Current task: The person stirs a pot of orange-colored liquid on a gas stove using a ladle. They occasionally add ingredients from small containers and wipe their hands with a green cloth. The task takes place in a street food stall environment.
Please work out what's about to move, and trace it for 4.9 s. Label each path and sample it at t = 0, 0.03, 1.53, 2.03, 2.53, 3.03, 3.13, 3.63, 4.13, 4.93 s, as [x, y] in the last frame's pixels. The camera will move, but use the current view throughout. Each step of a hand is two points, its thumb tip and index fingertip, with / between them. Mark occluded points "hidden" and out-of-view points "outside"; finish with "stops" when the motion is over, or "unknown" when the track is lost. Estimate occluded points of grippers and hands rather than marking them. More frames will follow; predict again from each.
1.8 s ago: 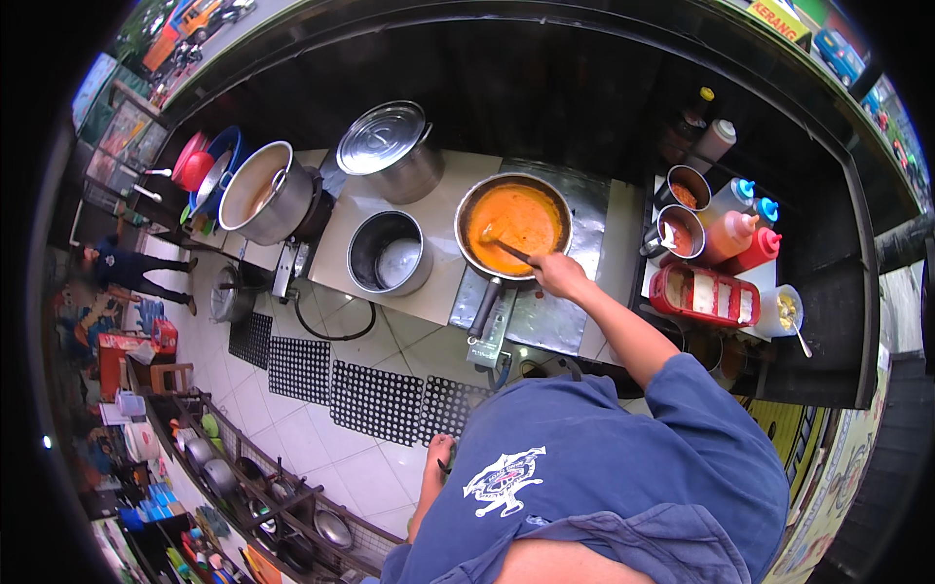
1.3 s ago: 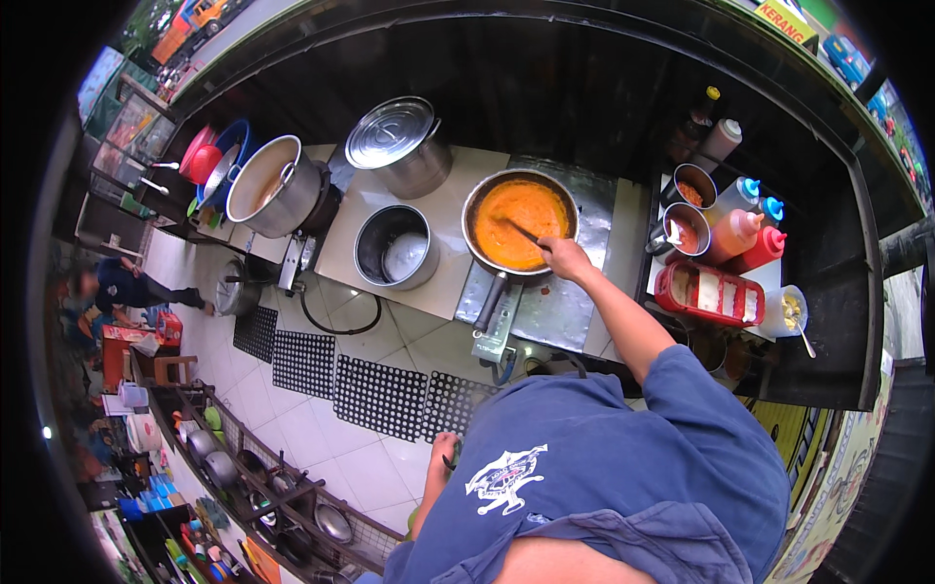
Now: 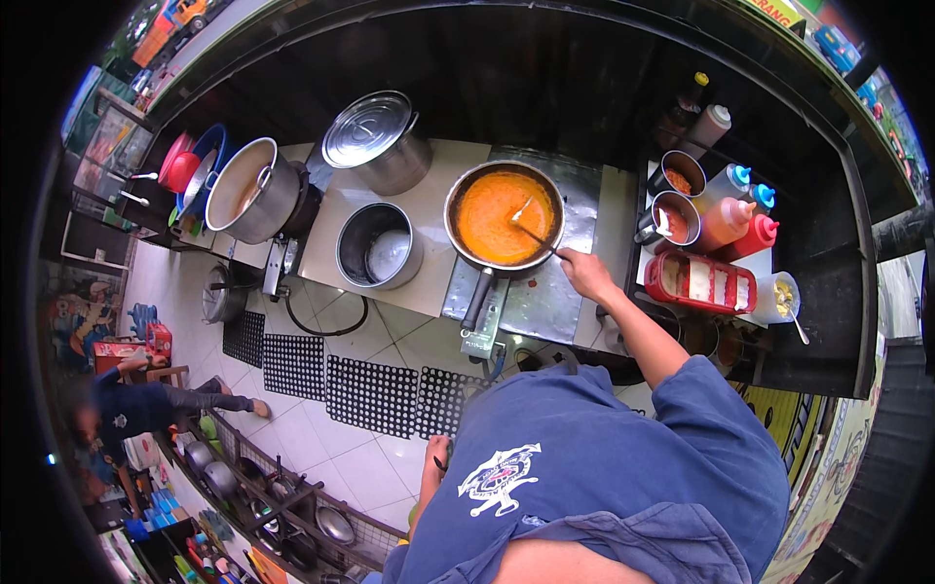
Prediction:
wooden spatula: [535, 237] [534, 239] [527, 213] [531, 212] [522, 209] [502, 220] [521, 212] [524, 209] [530, 212] [517, 235]
green cloth: hidden hidden [450, 462] [452, 449] [450, 452] [448, 455] [451, 451] [451, 453] [445, 456] [446, 431]
left hand: [448, 437]/[450, 439] [447, 437]/[450, 438] [448, 437]/[451, 440] [450, 432]/[449, 432] [448, 432]/[449, 432] [450, 435]/[452, 436] [448, 432]/[449, 433] [450, 436]/[451, 437] [446, 435]/[450, 437] [437, 415]/[442, 412]
right hand: [568, 258]/[563, 249] [567, 260]/[562, 250] [545, 240]/[540, 230] [548, 244]/[544, 237] [541, 238]/[538, 232] [528, 248]/[526, 239] [539, 238]/[536, 229] [545, 236]/[544, 227] [551, 233]/[548, 224] [549, 255]/[543, 245]

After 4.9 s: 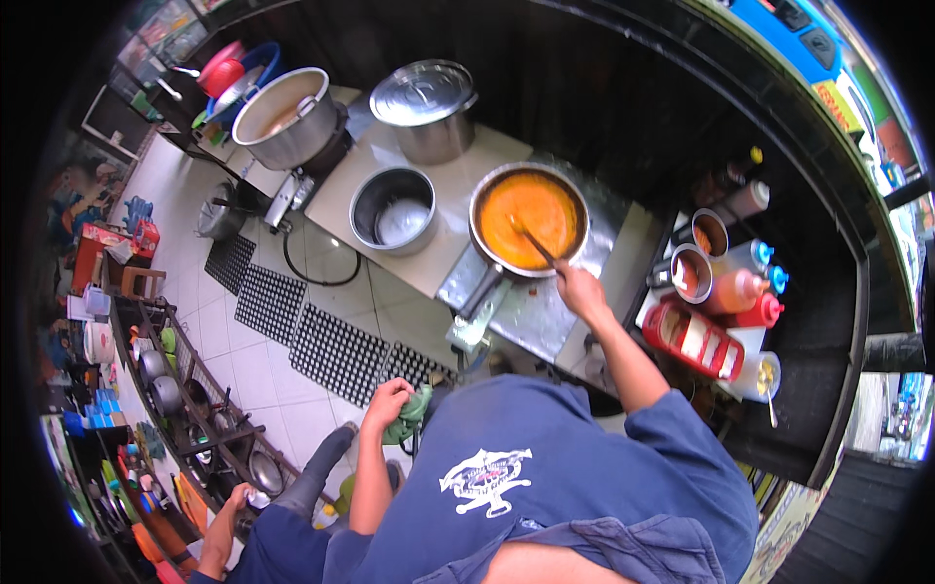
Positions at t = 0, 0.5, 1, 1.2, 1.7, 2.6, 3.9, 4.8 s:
wooden spatula: [538, 245] [553, 238] [552, 247] [553, 250] [567, 255] [551, 235] [534, 260] [543, 257]
green cloth: [411, 415] [516, 386] [529, 538] [505, 505] [425, 384] hidden [417, 445] hidden
left hand: [407, 396]/[412, 395] [647, 535]/[694, 493] outside [618, 569]/[645, 536] [410, 374]/[416, 379] [400, 414]/[402, 416] [411, 410]/[413, 418] [399, 411]/[398, 415]
right hand: [562, 274]/[559, 263] [572, 259]/[569, 250] [584, 263]/[579, 254] [586, 265]/[579, 256] [583, 281]/[579, 270] [560, 268]/[562, 258] [568, 296]/[565, 280] [531, 299]/[542, 284]

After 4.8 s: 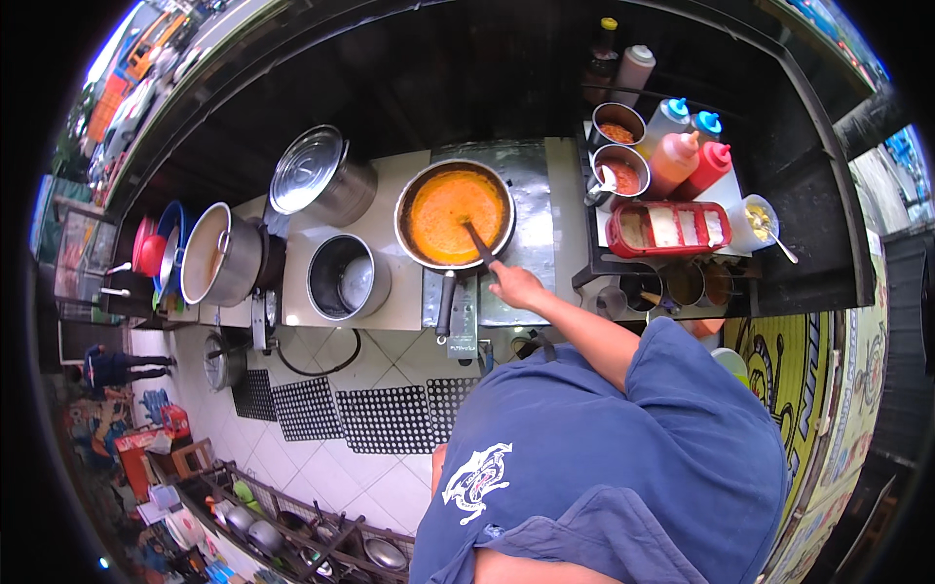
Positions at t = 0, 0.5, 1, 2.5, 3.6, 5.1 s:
wooden spatula: [479, 244] [482, 252] [482, 252] [482, 252] [482, 252] [459, 252]
white plastic spoon: [608, 178] [597, 179] [622, 176] [632, 179] [449, 203] [612, 187]
right hand: [493, 285]/[496, 266] [598, 187]/[600, 176] [641, 184]/[642, 186] [654, 193]/[648, 192] [474, 212]/[469, 204] [496, 277]/[492, 259]

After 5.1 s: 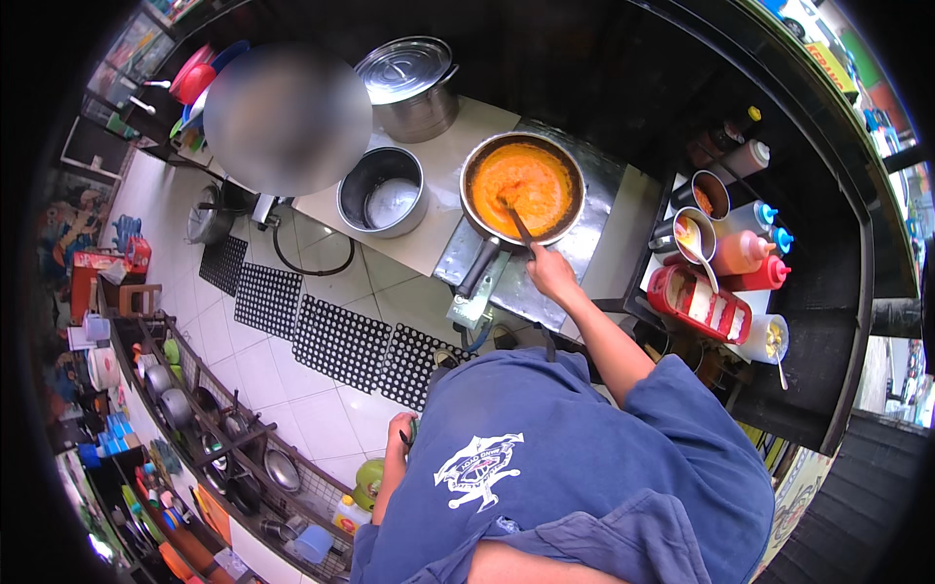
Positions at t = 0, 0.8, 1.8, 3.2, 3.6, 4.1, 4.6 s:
wooden spatula: [519, 223] [547, 202] [527, 193] [540, 227] [526, 245] [508, 228] [500, 221]
green cloth: [411, 434] [400, 427] [421, 440] [421, 436] [391, 432] [383, 440] [382, 409]
left hand: [410, 411]/[417, 414] [398, 406]/[403, 408] [402, 405]/[405, 411] [412, 412]/[411, 416] [382, 410]/[385, 413] [385, 421]/[386, 427] [376, 387]/[379, 392]
right hand: [540, 264]/[542, 246] [567, 234]/[564, 220] [552, 215]/[556, 206] [565, 238]/[568, 231] [555, 245]/[566, 241] [538, 238]/[542, 233] [528, 243]/[530, 241]

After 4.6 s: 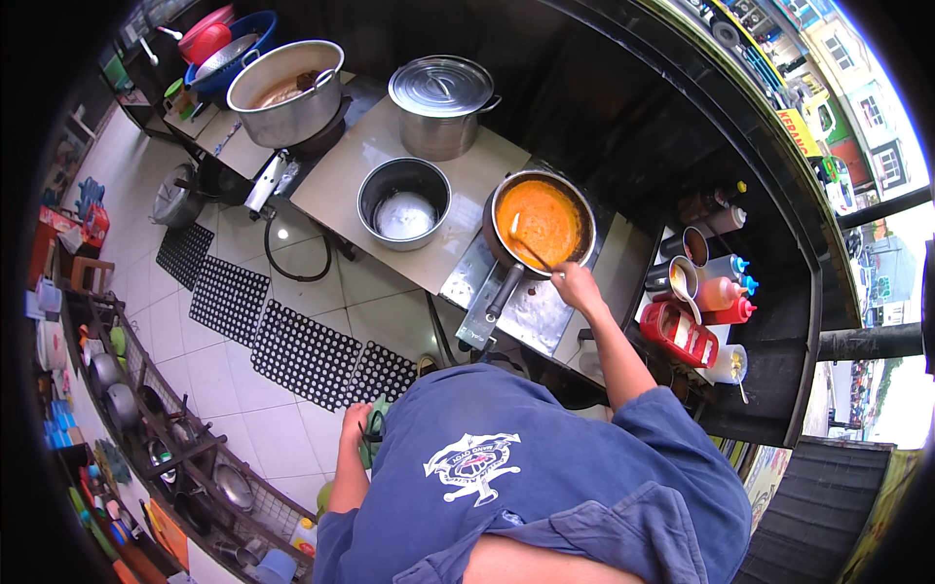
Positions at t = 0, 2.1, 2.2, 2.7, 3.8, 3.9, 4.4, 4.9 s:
wooden spatula: [532, 251] [532, 262] [541, 244] [537, 249] [563, 276] [548, 265] [554, 255] [543, 231]
green cloth: [374, 429] [381, 422] [382, 418] [385, 418] [383, 399] [385, 416] [381, 408] [376, 423]
left hand: [369, 405]/[371, 411] [385, 404]/[385, 411] [388, 404]/[385, 410] [389, 402]/[390, 410] [382, 397]/[383, 402] [382, 402]/[385, 409] [382, 404]/[383, 408] [376, 409]/[379, 415]
right hand: [557, 273]/[555, 272] [551, 295]/[550, 287] [555, 279]/[555, 273] [550, 284]/[548, 276] [582, 297]/[577, 292] [567, 290]/[563, 285] [566, 281]/[565, 276] [553, 258]/[552, 253]

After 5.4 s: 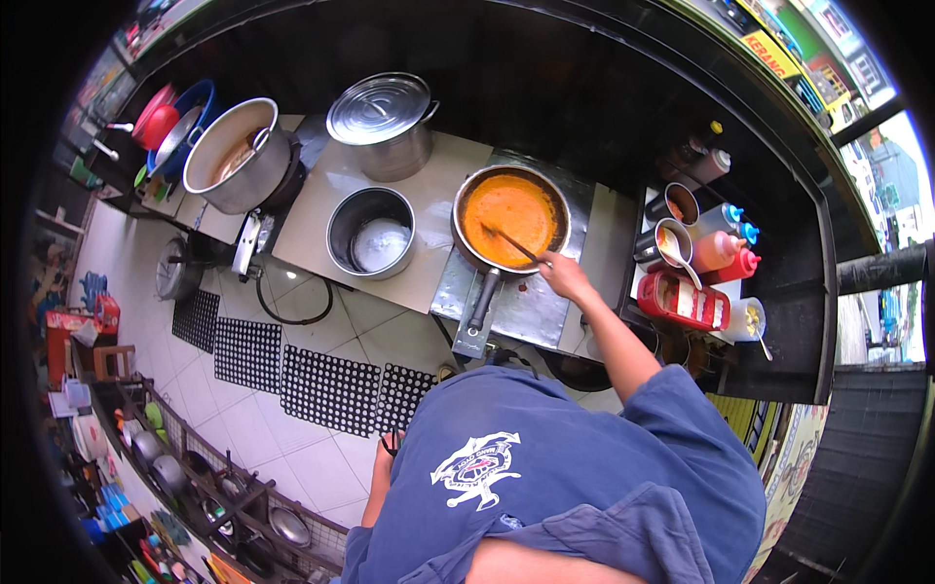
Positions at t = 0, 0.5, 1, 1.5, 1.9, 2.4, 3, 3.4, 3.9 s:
wooden spatula: [516, 244] [565, 242] [556, 241] [556, 252] [540, 262] [538, 222] [553, 241] [508, 243] [515, 262]
left hand: [398, 433]/[403, 441] [396, 437]/[396, 440] [393, 421]/[395, 423] [398, 424]/[398, 429] [396, 424]/[396, 428] [392, 425]/[395, 428] [387, 422]/[389, 425] [392, 416]/[394, 418] [399, 428]/[397, 431]
right hand: [544, 267]/[541, 260] [582, 270]/[579, 262] [574, 270]/[570, 264] [576, 274]/[575, 267] [569, 281]/[564, 275] [547, 256]/[549, 247] [566, 276]/[565, 266] [524, 274]/[521, 265] [535, 296]/[533, 286]

